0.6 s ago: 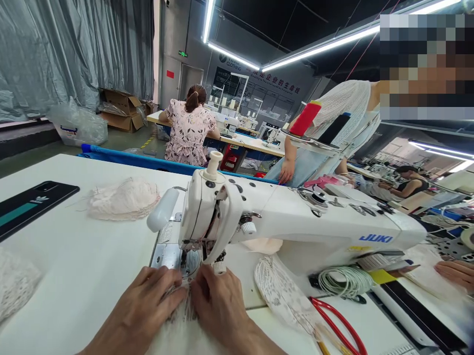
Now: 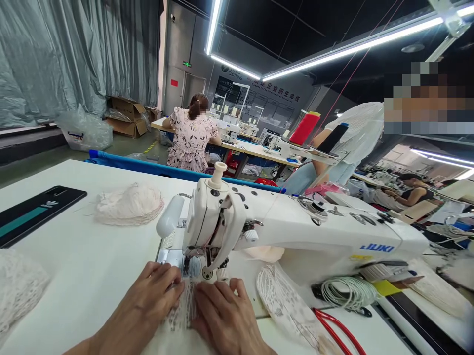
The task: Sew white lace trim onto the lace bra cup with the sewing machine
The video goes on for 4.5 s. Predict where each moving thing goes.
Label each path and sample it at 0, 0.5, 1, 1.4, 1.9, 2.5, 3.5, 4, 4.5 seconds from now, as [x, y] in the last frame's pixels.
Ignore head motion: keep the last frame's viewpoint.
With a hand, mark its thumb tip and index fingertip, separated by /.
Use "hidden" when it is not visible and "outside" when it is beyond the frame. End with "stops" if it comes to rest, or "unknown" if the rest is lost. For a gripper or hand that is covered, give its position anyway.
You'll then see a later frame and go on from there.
white lace bra cup with mesh lining: [181, 311] [182, 294] [188, 282] [184, 282] [183, 281] [181, 283] [181, 253] [179, 259] [178, 250]
left hand: [170, 286]/[182, 296] [179, 273]/[177, 289] [177, 308]/[177, 326] [172, 308]/[168, 332] [165, 306]/[163, 333] [162, 320]/[174, 329] [181, 284]/[180, 278] [169, 291]/[177, 288] [174, 284]/[180, 274]
right hand: [192, 306]/[196, 296] [193, 301]/[195, 288] [185, 332]/[189, 318] [193, 311]/[185, 308] [195, 315]/[182, 315] [193, 314]/[185, 323] [181, 312]/[192, 264] [181, 331]/[194, 290] [185, 312]/[195, 274]

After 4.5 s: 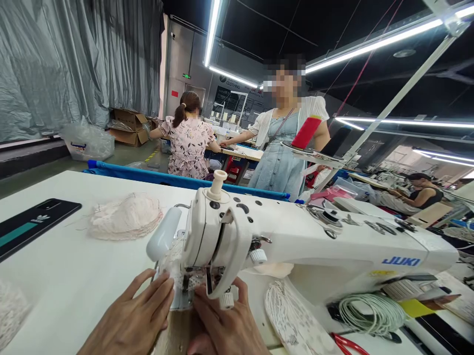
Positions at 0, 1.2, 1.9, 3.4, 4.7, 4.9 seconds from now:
white lace bra cup with mesh lining: [175, 268] outside outside [163, 324] [136, 276] [117, 305]
left hand: [170, 309]/[177, 295] outside [146, 316]/[165, 309] unknown
right hand: [181, 348]/[194, 296] outside outside outside/[183, 314] outside/[170, 315] outside/[133, 335]

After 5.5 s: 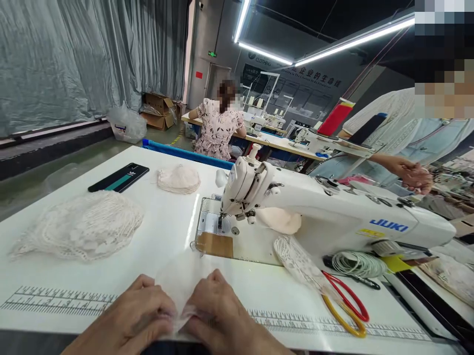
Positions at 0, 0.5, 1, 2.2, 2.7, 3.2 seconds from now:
white lace bra cup with mesh lining: [181, 291] outside outside outside outside outside
left hand: [162, 323]/[170, 321] outside outside outside outside outside
right hand: [181, 320]/[190, 323] outside outside outside outside outside

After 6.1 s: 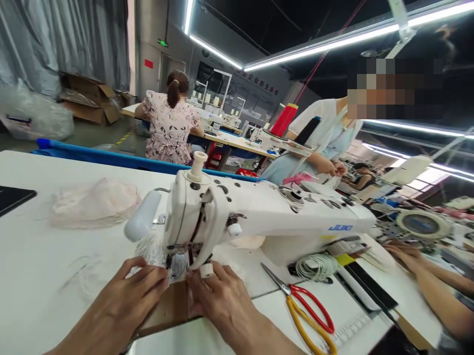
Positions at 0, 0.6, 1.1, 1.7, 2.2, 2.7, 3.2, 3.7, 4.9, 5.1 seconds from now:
white lace bra cup with mesh lining: [130, 264] [117, 265] [117, 262] [117, 270] [122, 264] [113, 268] [112, 263] stops
white lace piece with scalloped trim: [199, 286] hidden hidden [179, 264] [192, 287] hidden hidden hidden hidden hidden
left hand: [158, 289]/[171, 287] [164, 282]/[166, 287] [159, 275]/[157, 298] [121, 302]/[126, 324] [161, 276]/[162, 292] [161, 281]/[160, 294] [165, 278]/[157, 293] [168, 285]/[165, 286] [166, 274]/[163, 291] [169, 276]/[163, 290]
right hand: [186, 296]/[189, 278] [181, 287]/[182, 282] [174, 297]/[166, 285] [177, 291]/[169, 289] [190, 276]/[185, 280] [178, 284]/[180, 278] [177, 288]/[175, 273] [174, 284]/[172, 271] [178, 289]/[172, 278] [176, 289]/[172, 277]

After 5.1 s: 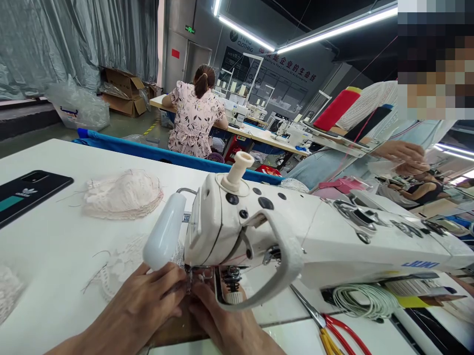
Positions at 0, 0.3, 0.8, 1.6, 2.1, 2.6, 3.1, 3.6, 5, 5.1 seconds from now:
white lace bra cup with mesh lining: [130, 264] [130, 265] [129, 265] [129, 267] [131, 266] [133, 264] [135, 255] [170, 300] [190, 303] [191, 302]
white lace piece with scalloped trim: hidden hidden hidden hidden hidden [251, 280] [258, 284] [283, 305] [272, 296] [272, 296]
left hand: [187, 287]/[180, 301] [190, 291]/[181, 300] [187, 286]/[180, 306] [188, 301]/[183, 309] [185, 301]/[183, 306] [179, 300]/[180, 309] [185, 290]/[190, 282] [158, 305]/[185, 294] [172, 306]/[186, 302] [175, 305]/[189, 298]
right hand: [194, 300]/[189, 285] [183, 313]/[187, 277] [183, 312]/[187, 284] [184, 311]/[188, 283] [195, 299]/[199, 287] [185, 316]/[188, 287] [200, 303]/[206, 289] [199, 345]/[209, 307] [201, 322]/[193, 318] [204, 320]/[195, 321]

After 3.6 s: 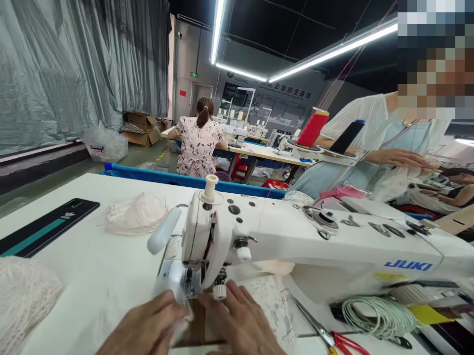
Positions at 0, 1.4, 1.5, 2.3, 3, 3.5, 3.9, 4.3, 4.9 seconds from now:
white lace bra cup with mesh lining: [172, 304] [189, 306] [189, 306] [194, 306] [194, 305] [189, 312] [176, 318] [179, 317] [172, 319]
left hand: [161, 308]/[185, 298] [173, 308]/[186, 309] [175, 306]/[189, 305] [177, 310]/[192, 302] [180, 313]/[192, 303] [183, 302]/[192, 301] [180, 291]/[192, 288] [177, 297]/[189, 295] [176, 289]/[187, 291]
right hand: [196, 345]/[206, 311] [198, 321]/[192, 322] [200, 319]/[193, 323] [209, 316]/[198, 326] [207, 313]/[199, 329] outside/[191, 294] [180, 353]/[190, 290] [205, 308]/[195, 307] [192, 326]/[194, 289]

